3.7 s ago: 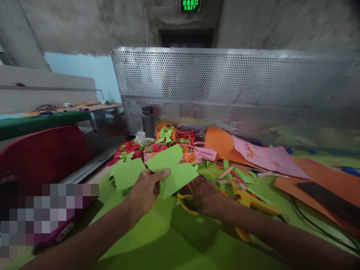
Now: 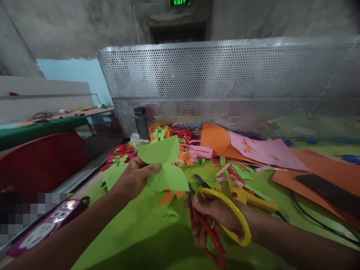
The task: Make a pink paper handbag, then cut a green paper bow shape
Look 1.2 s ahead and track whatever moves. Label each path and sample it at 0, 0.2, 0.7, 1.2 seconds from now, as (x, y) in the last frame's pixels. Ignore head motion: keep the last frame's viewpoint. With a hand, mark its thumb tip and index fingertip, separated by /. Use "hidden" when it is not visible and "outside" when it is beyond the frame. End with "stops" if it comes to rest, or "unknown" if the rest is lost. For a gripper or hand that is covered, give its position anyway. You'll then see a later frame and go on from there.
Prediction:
green paper bow cutout: (164, 163) (149, 152) (137, 132) (141, 136)
scissors with yellow and red handles: (207, 213) (210, 210) (208, 207) (211, 193)
orange paper bow: (172, 195) (160, 186) (155, 169) (155, 169)
left hand: (164, 168)/(162, 159) (149, 155)/(144, 149) (138, 138)/(140, 134) (143, 138)/(142, 133)
right hand: (187, 197)/(193, 221) (194, 209)/(196, 231) (195, 205)/(193, 224) (199, 186)/(193, 193)

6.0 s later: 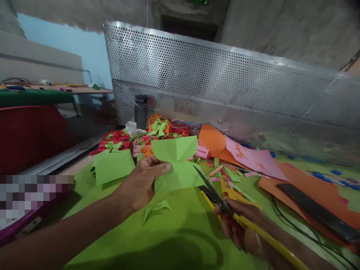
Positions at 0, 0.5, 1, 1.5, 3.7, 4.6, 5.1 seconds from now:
green paper bow cutout: (177, 162) (176, 162) (177, 163) (178, 164) hidden (182, 171) (183, 171)

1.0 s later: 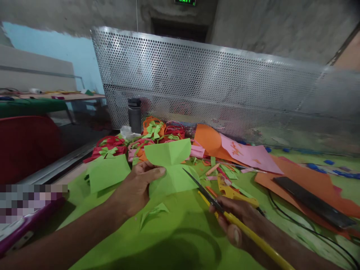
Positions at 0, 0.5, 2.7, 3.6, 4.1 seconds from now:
green paper bow cutout: (170, 165) (171, 167) hidden (175, 174) (176, 174)
right hand: (223, 229)/(218, 226) (218, 232)/(212, 218) (211, 233)/(223, 228) (212, 229)/(226, 229) (211, 230)/(222, 230)

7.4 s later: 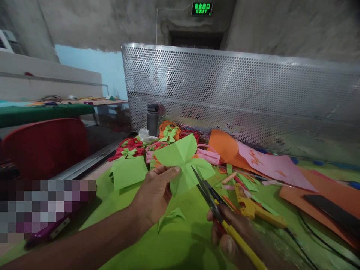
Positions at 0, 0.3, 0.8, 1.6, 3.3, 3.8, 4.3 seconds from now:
green paper bow cutout: (183, 163) (186, 166) (188, 171) stops
left hand: (182, 169)/(178, 167) (183, 172)/(179, 171) (185, 177)/(181, 176) (187, 177)/(182, 177) (186, 175)/(181, 176) (186, 176)/(180, 177) (189, 176)/(184, 176)

